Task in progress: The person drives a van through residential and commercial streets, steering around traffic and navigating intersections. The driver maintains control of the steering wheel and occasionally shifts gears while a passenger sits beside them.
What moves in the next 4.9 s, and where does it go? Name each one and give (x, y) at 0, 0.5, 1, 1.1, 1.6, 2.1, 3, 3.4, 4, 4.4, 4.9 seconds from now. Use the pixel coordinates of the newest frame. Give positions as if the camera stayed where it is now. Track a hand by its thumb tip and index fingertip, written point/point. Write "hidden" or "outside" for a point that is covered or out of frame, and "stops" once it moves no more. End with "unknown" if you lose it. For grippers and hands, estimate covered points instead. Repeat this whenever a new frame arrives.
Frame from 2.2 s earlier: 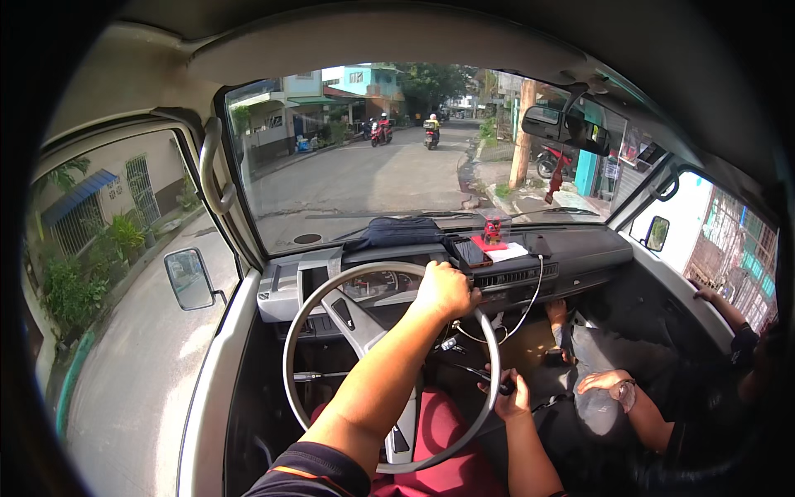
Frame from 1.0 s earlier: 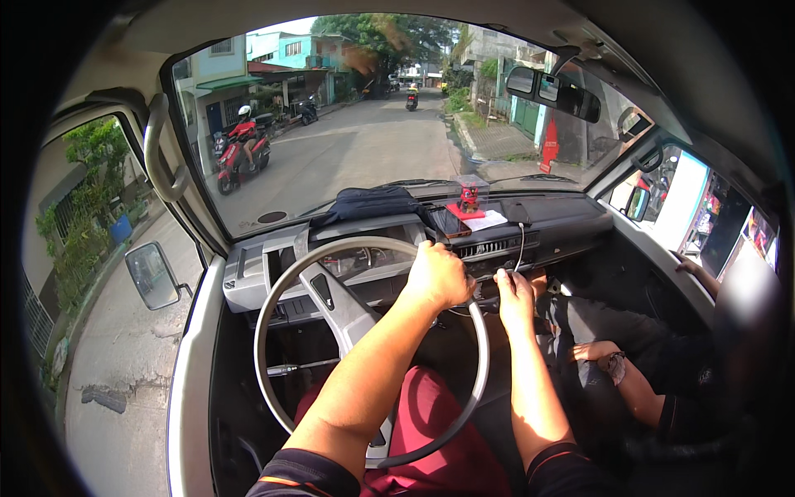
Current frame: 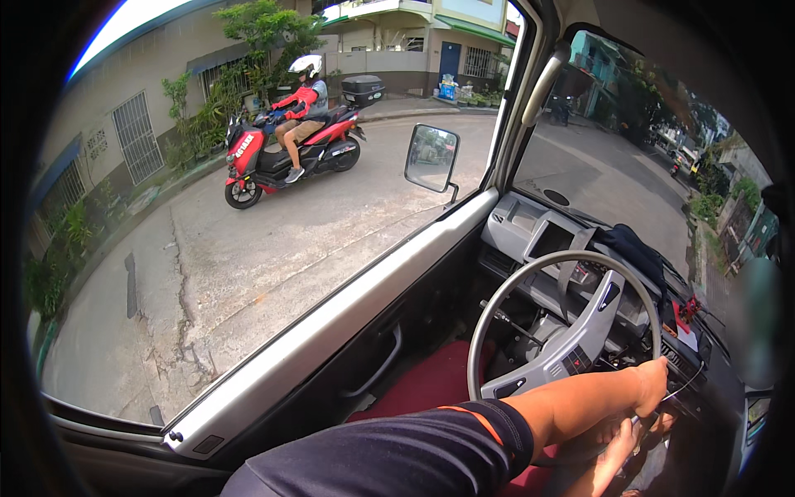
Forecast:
gear shift lever with black knob: hidden hidden hidden hidden (632, 383) (633, 388) (633, 397) (601, 423) stops
left hand: (638, 408)/(641, 396) (647, 404)/(643, 393) (645, 405)/(639, 387) (640, 407)/(634, 390) (604, 456)/(602, 439) (643, 400)/(636, 381) (655, 328)/(641, 309) (642, 313)/(630, 287) (635, 305)/(623, 274) (608, 285)/(600, 256) (528, 279)/(540, 247)
right hand: (625, 415)/(625, 409) (621, 415)/(626, 409) (616, 408)/(621, 408) (615, 410)/(620, 409) (583, 447)/(583, 442) (631, 433)/(625, 433) (657, 388)/(633, 392) (629, 430)/(606, 429) (626, 433)/(605, 412) stops

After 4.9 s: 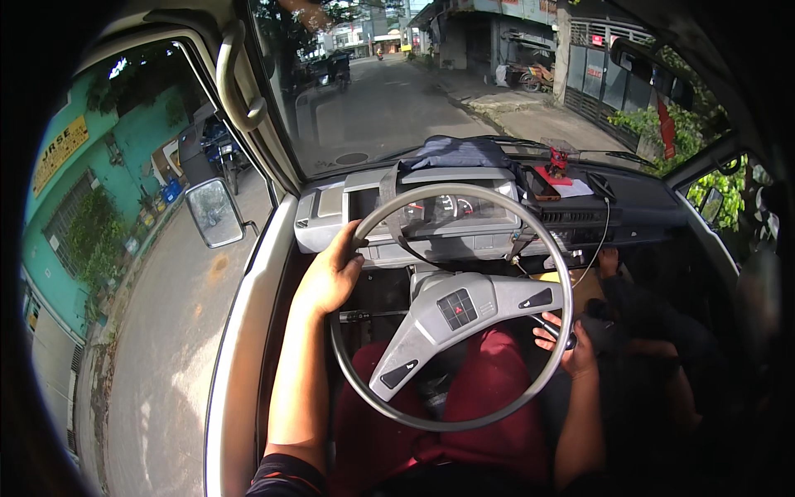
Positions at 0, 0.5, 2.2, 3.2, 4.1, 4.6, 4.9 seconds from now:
left hand: (362, 261)/(354, 222) (348, 322)/(356, 313) (346, 286)/(338, 271) (348, 308)/(362, 307) (339, 315)/(353, 313) (347, 322)/(358, 320) (348, 321)/(357, 311)
right hand: (580, 319)/(551, 312) (577, 319)/(549, 312) (570, 314)/(560, 332) (573, 312)/(560, 323) (570, 315)/(555, 328) (573, 315)/(553, 313) (562, 321)/(562, 320)

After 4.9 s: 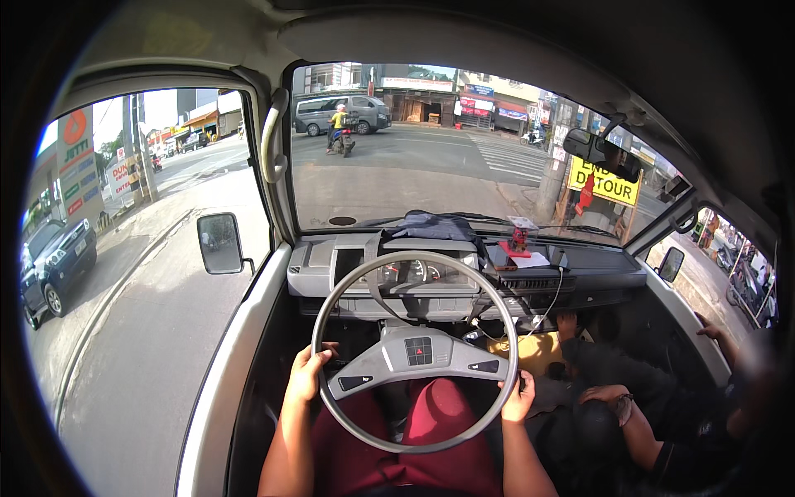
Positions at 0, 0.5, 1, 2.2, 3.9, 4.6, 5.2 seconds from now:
gray steering wheel: (417, 352) (418, 352) (415, 350) (416, 350) (399, 357) stops
left hand: (328, 353)/(335, 347) (335, 388)/(341, 383) (334, 384)/(339, 380) (335, 365)/(338, 361) (324, 357)/(330, 345) (319, 342)/(331, 345) (336, 364)/(332, 349)
right hand: (516, 373)/(516, 373) (541, 331)/(531, 343) (547, 323)/(532, 334) (449, 254)/(468, 272) (459, 296)/(473, 275) (475, 386)/(499, 360) (473, 389)/(493, 369)

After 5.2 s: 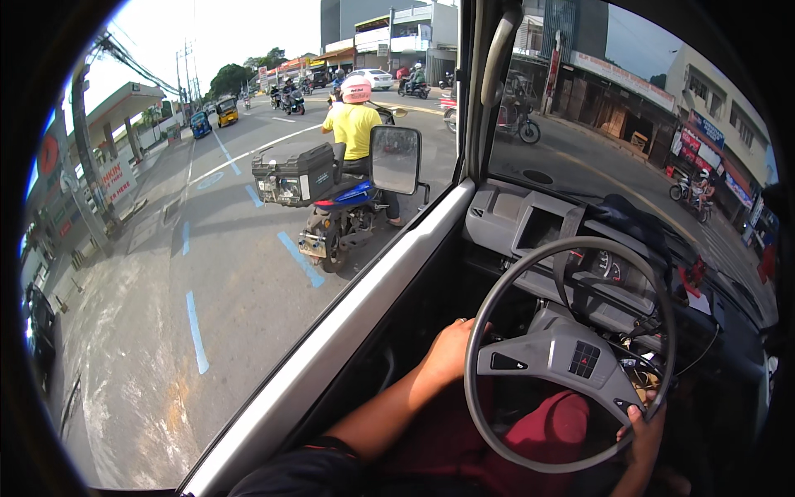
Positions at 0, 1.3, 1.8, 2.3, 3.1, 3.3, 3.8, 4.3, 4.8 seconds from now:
gray steering wheel: (573, 357) (573, 357) (567, 356) (574, 362) (571, 348) (569, 350) (569, 345) (570, 346) (528, 441)
left hand: (489, 349)/(488, 329) (491, 346)/(490, 325) (488, 341)/(490, 323) (499, 337)/(494, 321) (506, 323)/(498, 310) (505, 323)/(497, 310) (498, 319)/(495, 302) (495, 323)/(497, 304) (449, 273)/(481, 282)
right hand: (633, 409)/(652, 391) (635, 412)/(640, 407) (629, 416)/(639, 411) (646, 392)/(652, 390) (636, 384)/(646, 381) (636, 387)/(646, 383) (662, 326)/(645, 347) (575, 223)/(590, 238) (362, 443)/(402, 423)

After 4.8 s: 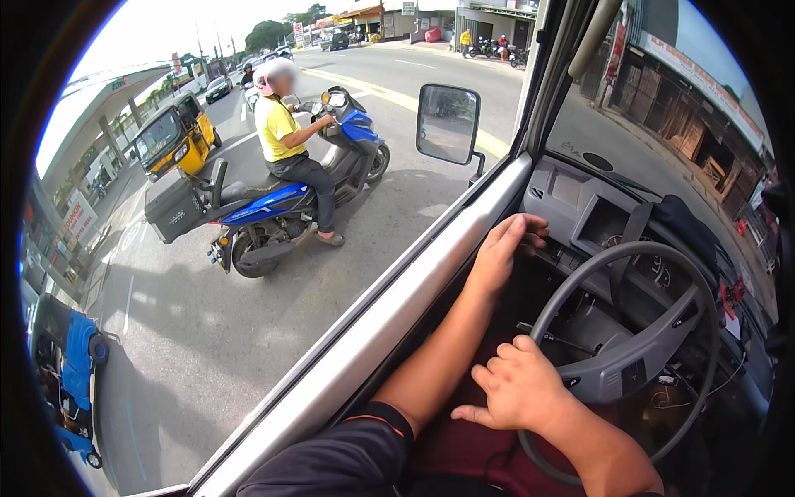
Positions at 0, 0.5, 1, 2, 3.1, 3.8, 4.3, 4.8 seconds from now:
gray steering wheel: (621, 369) (556, 368) (505, 321) (574, 332) (625, 267) (620, 276) (622, 271) (607, 281)
gear shift lever with black knob: hidden hidden hidden hidden hidden hidden (676, 280) (667, 317)
left hand: (525, 225)/(548, 231) (588, 279)/(610, 224) (575, 241)/(581, 214) (476, 378)/(478, 369) (590, 410)/(585, 408) (611, 409)/(599, 392) (571, 333)/(566, 324) (556, 207)/(542, 189)
right hand: (466, 415)/(499, 383) (392, 391)/(423, 364) (379, 289)/(390, 260) (550, 169)/(591, 207) (482, 276)/(515, 265) (606, 159)/(614, 189) (665, 282)/(670, 303) (657, 323)/(662, 345)

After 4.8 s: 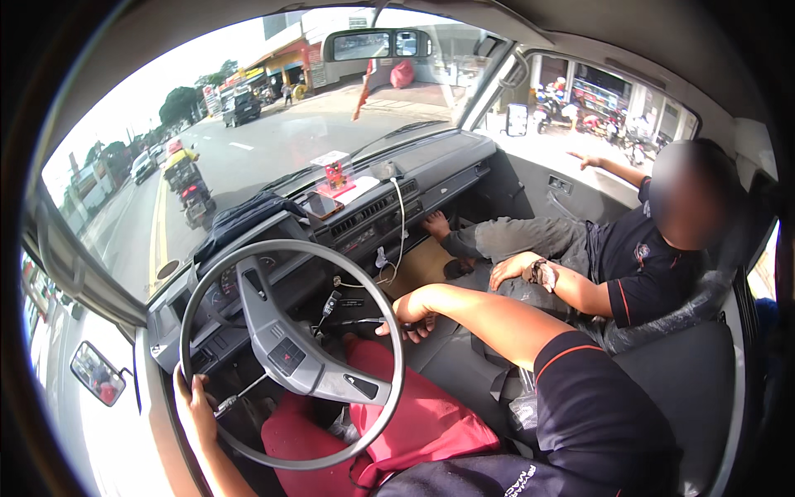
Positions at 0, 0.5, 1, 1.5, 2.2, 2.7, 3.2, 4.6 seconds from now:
gray steering wheel: (291, 355) (295, 354) (300, 352) (298, 355) (300, 352) (302, 346) stops
gear shift lever with black knob: (379, 323) (380, 318) (373, 320) (375, 318) (384, 315) (378, 313) (389, 312) (358, 278)
left hand: (193, 373)/(182, 360) (253, 249)/(236, 259) (338, 236)/(320, 247) (363, 247)/(347, 253) (338, 235)/(318, 239) (321, 235)/(300, 239) (336, 236)/(314, 236) (272, 259)/(247, 253)
right hand: (376, 334)/(405, 339) (379, 318)/(391, 335) (372, 317)/(385, 335) (375, 316)/(388, 329) (380, 310)/(391, 326) (374, 310)/(390, 325) (384, 305)/(397, 319) (356, 262)/(378, 261)

